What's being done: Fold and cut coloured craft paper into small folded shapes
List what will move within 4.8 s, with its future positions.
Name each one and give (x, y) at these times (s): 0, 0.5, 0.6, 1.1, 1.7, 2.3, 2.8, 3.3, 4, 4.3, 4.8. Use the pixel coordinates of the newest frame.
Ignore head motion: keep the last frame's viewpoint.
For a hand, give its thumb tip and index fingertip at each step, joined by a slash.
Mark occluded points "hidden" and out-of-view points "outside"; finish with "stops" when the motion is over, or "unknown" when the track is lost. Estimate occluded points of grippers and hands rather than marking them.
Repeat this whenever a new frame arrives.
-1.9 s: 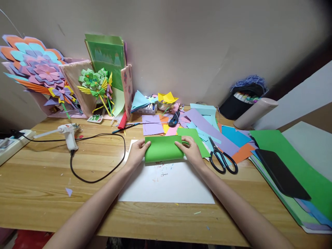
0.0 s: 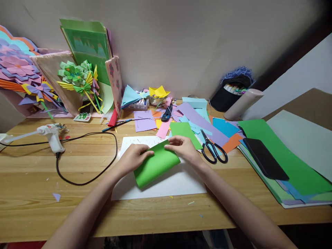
green craft paper sheet: (157, 164) (158, 149) (157, 149) (158, 149) (158, 150) (149, 182) (146, 156) (162, 161) (162, 163) (161, 156) (167, 160)
left hand: (154, 153)/(147, 161) (149, 144)/(143, 153) (149, 144)/(144, 153) (150, 144)/(146, 153) (150, 144)/(147, 153) (158, 150)/(156, 148) (138, 134)/(137, 139) (153, 148)/(153, 151) (155, 153)/(155, 155) (150, 149)/(150, 152) (154, 151)/(154, 155)
right hand: (165, 147)/(167, 143) (164, 148)/(162, 145) (165, 145)/(164, 146) (167, 141)/(167, 142) (171, 137)/(170, 144) (153, 162)/(162, 167) (162, 147)/(162, 152) (168, 143)/(166, 143) (165, 146)/(164, 148) (181, 134)/(179, 134) (176, 137)/(176, 139)

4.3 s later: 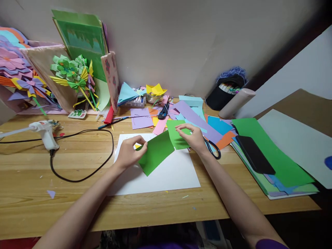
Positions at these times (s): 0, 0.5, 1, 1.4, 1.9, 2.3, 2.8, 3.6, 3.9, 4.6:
green craft paper sheet: (157, 152) (163, 157) (157, 160) (167, 146) (162, 137) (152, 137) (155, 141) (155, 160) (155, 160) (154, 148)
left hand: (146, 145)/(147, 149) (151, 148)/(150, 151) (148, 146)/(149, 150) (141, 142)/(142, 145) (153, 145)/(153, 143) (147, 142)/(143, 137) (141, 139)/(138, 135) (146, 150)/(152, 141) (145, 149)/(151, 141) (149, 150)/(149, 137)
right hand: (177, 131)/(175, 132) (172, 134)/(171, 136) (161, 144)/(165, 149) (176, 132)/(175, 134) (174, 131)/(176, 128) (155, 153)/(159, 131) (172, 136)/(171, 137) (169, 136)/(169, 134) (171, 139)/(172, 135) (169, 137)/(173, 130)

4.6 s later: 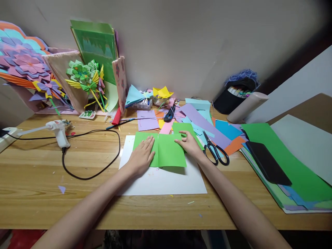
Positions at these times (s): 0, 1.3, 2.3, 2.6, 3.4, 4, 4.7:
green craft paper sheet: (160, 150) (161, 147) (156, 146) (159, 146) (158, 150) (157, 158) (164, 139)
left hand: (155, 152)/(155, 139) (158, 153)/(155, 137) (159, 148)/(152, 132) (155, 146)/(156, 146) (153, 145)/(152, 148) (149, 146)/(149, 147) (152, 141)/(150, 143)
right hand: (175, 140)/(179, 132) (176, 145)/(181, 137) (169, 148)/(165, 147) (163, 149)/(160, 141) (164, 141)/(161, 142) (161, 145)/(160, 148) (173, 129)/(173, 132)

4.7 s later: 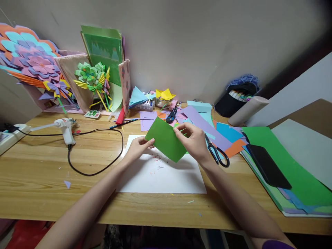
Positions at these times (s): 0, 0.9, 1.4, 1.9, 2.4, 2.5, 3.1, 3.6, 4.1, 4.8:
green craft paper sheet: (166, 139) (164, 152) (163, 162) (165, 162) (165, 156) (165, 157) (177, 157) (172, 152) (164, 148) (164, 157)
left hand: (155, 141)/(153, 143) (145, 145)/(147, 135) (158, 151)/(160, 144) (157, 152)/(160, 143) (162, 158)/(161, 143) (162, 158)/(161, 143) (159, 156)/(161, 143) (158, 145)/(159, 140) (154, 142)/(153, 139) (158, 146)/(160, 151)
right hand: (175, 129)/(175, 133) (174, 142)/(174, 144) (177, 144)/(183, 151) (178, 149)/(185, 157) (177, 145)/(186, 149) (177, 145)/(186, 149) (178, 149)/(179, 149) (176, 143)/(174, 144) (180, 151)/(176, 147) (172, 149)/(169, 145)

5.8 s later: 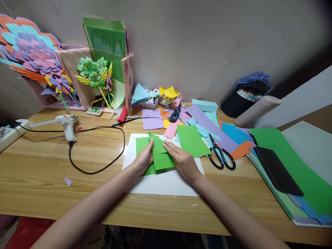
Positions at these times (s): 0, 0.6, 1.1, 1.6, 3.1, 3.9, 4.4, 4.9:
green craft paper sheet: (161, 154) (161, 151) (163, 149) (163, 153) (156, 158) (156, 161) (155, 159) (149, 168)
left hand: (155, 140)/(165, 141) (157, 141)/(161, 144) (157, 140)/(161, 141) (160, 141)/(164, 144) (157, 143)/(152, 152) (159, 146)/(153, 153) (156, 143)/(152, 151) (156, 141)/(153, 145)
right hand: (174, 154)/(163, 145) (181, 178)/(169, 168) unknown

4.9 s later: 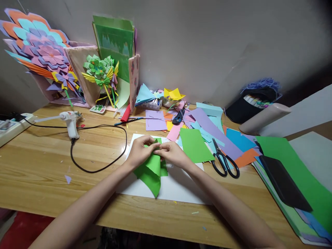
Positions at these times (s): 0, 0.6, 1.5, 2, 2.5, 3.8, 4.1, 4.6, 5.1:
green craft paper sheet: (150, 171) (152, 154) (177, 165) (179, 167) (166, 141) (160, 132) (162, 134) (161, 134) (181, 145)
large black-handled scissors: (223, 160) (223, 160) (223, 160) (223, 160) (222, 159) (180, 171) (181, 171) (182, 171) (203, 153)
left hand: (160, 143)/(156, 147) (148, 131)/(143, 135) (171, 162)/(164, 167) (174, 162)/(167, 169) (159, 141)/(156, 149) (155, 136)/(155, 136) (159, 138)/(159, 139) (157, 137)/(157, 138) (174, 159)/(168, 147)
right hand: (154, 153)/(158, 158) (161, 154)/(163, 158) (188, 148)/(183, 150) (184, 152)/(182, 154) (220, 161)/(226, 163) (182, 167)/(172, 176) (183, 166)/(172, 175) (184, 166)/(172, 175) (186, 150)/(188, 147)

